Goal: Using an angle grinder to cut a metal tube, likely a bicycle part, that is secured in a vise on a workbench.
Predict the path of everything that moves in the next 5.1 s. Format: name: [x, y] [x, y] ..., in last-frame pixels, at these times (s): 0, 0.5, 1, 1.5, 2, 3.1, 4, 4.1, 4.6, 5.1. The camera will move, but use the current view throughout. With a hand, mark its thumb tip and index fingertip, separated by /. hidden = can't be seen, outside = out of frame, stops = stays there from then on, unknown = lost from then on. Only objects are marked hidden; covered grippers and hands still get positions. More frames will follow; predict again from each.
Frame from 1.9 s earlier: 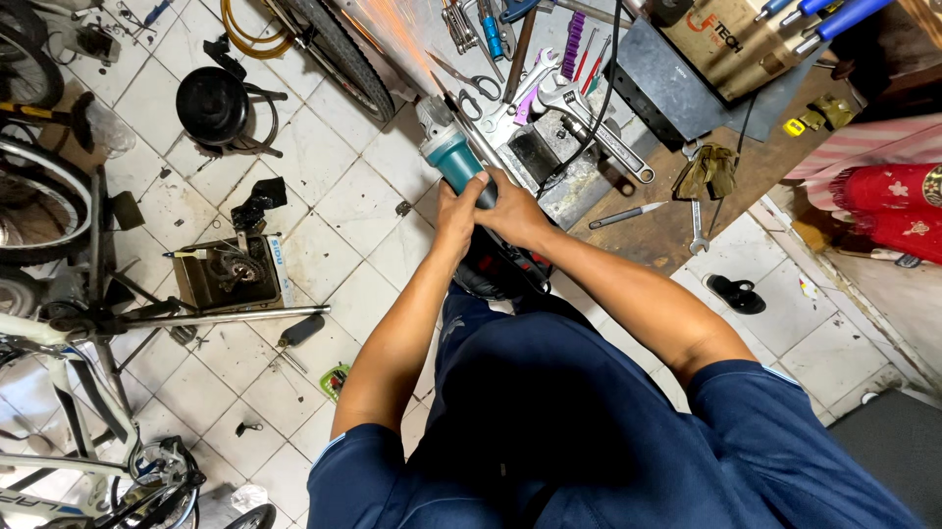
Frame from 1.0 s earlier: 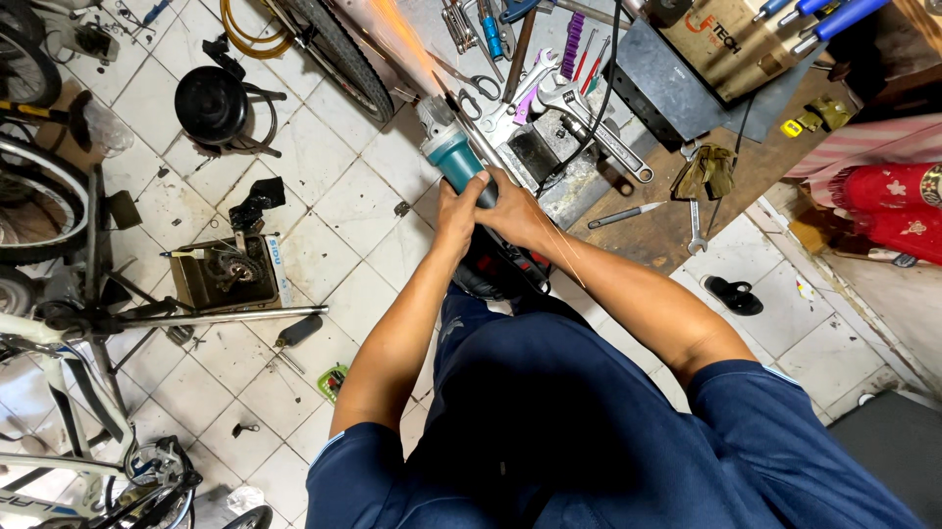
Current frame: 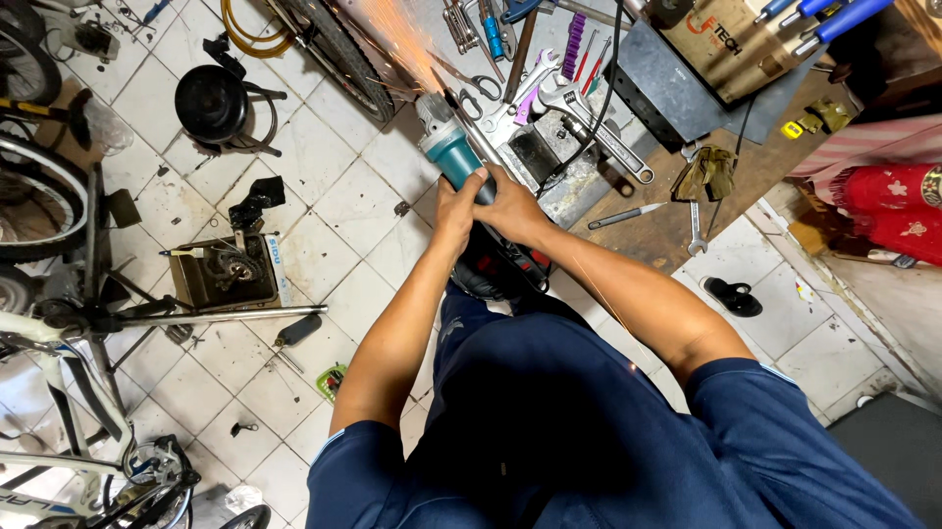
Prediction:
teal angle grinder: [455, 156] [456, 160] [459, 162] [458, 160] [458, 160] [457, 160] [417, 193] [419, 197] [442, 148] [413, 151]
left hand: [488, 168]/[471, 174] [487, 173]/[470, 179] [489, 174]/[472, 179] [491, 171]/[472, 177] [490, 173]/[471, 179] [489, 170]/[472, 178] [462, 202]/[428, 187] [463, 207]/[428, 190] [516, 268]/[452, 213] [469, 268]/[441, 231]
right hand: [459, 206]/[480, 167] [461, 208]/[480, 171] [463, 209]/[483, 173] [459, 210]/[481, 172] [462, 210]/[483, 172] [461, 210]/[481, 172] [443, 245]/[446, 180] [446, 248]/[448, 184] [457, 208]/[456, 174] [421, 203]/[430, 188]

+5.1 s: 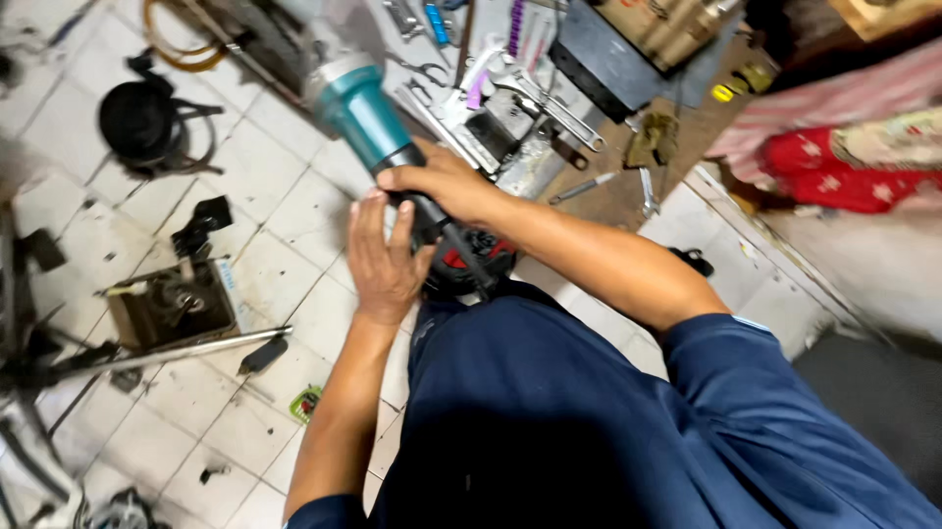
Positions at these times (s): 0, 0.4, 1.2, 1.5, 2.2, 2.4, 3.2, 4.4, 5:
teal angle grinder: [368, 125] [368, 152] [635, 247] [679, 186] [694, 121] [694, 120] [689, 129] [678, 143] [678, 143]
left hand: [439, 240]/[407, 203] [415, 275]/[390, 238] [465, 312]/[461, 291] [466, 312]/[459, 294] [462, 316]/[451, 303] [464, 309]/[453, 297] [473, 301]/[466, 288] [439, 204]/[412, 183] [438, 188]/[440, 186]
right hand: [384, 177]/[390, 165] [373, 212]/[381, 183] [609, 280]/[648, 254] [649, 216]/[686, 205] [647, 157]/[697, 149] [644, 154]/[698, 143] [644, 177]/[687, 160] [450, 151]/[456, 132] [436, 138]/[452, 133]

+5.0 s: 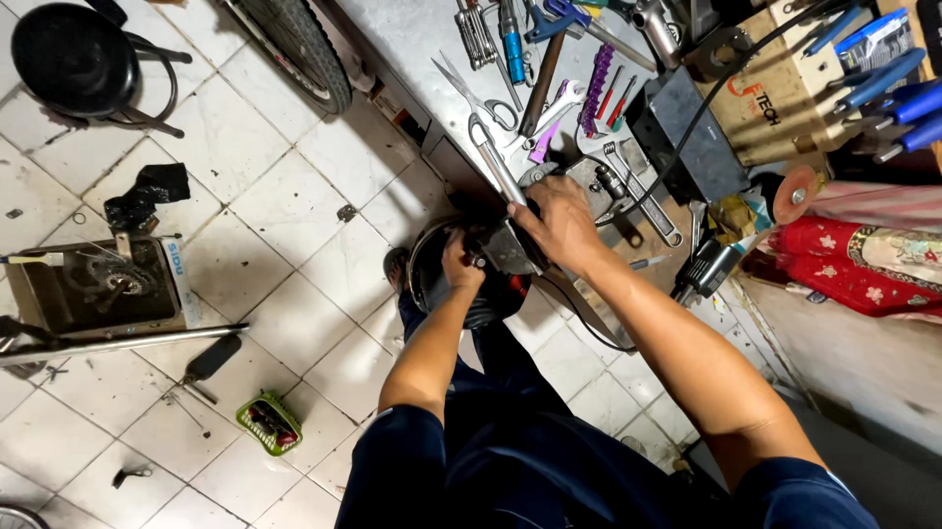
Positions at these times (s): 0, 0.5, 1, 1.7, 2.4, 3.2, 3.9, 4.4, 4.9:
silver metal tube: [502, 176] [515, 185] [530, 226] [518, 226] [515, 209] [522, 207] [524, 205] [516, 201] [519, 208]
steel vise handle: [475, 259] [496, 287] [509, 309] [509, 309] [509, 309] [509, 309] [509, 309] [509, 309] [499, 295]
left hand: [476, 238]/[477, 235] [521, 300]/[522, 307] [513, 267]/[513, 262] [523, 259]/[518, 243] [537, 235]/[521, 230] [533, 222]/[515, 217] [536, 217]/[519, 215] stops
right hand: [513, 213]/[528, 206] [523, 216]/[534, 205] [530, 249]/[548, 231] [521, 251]/[541, 229] [545, 260]/[550, 238] [542, 245]/[548, 228] [534, 235]/[540, 212] [537, 225]/[540, 209] [510, 308]/[509, 300]

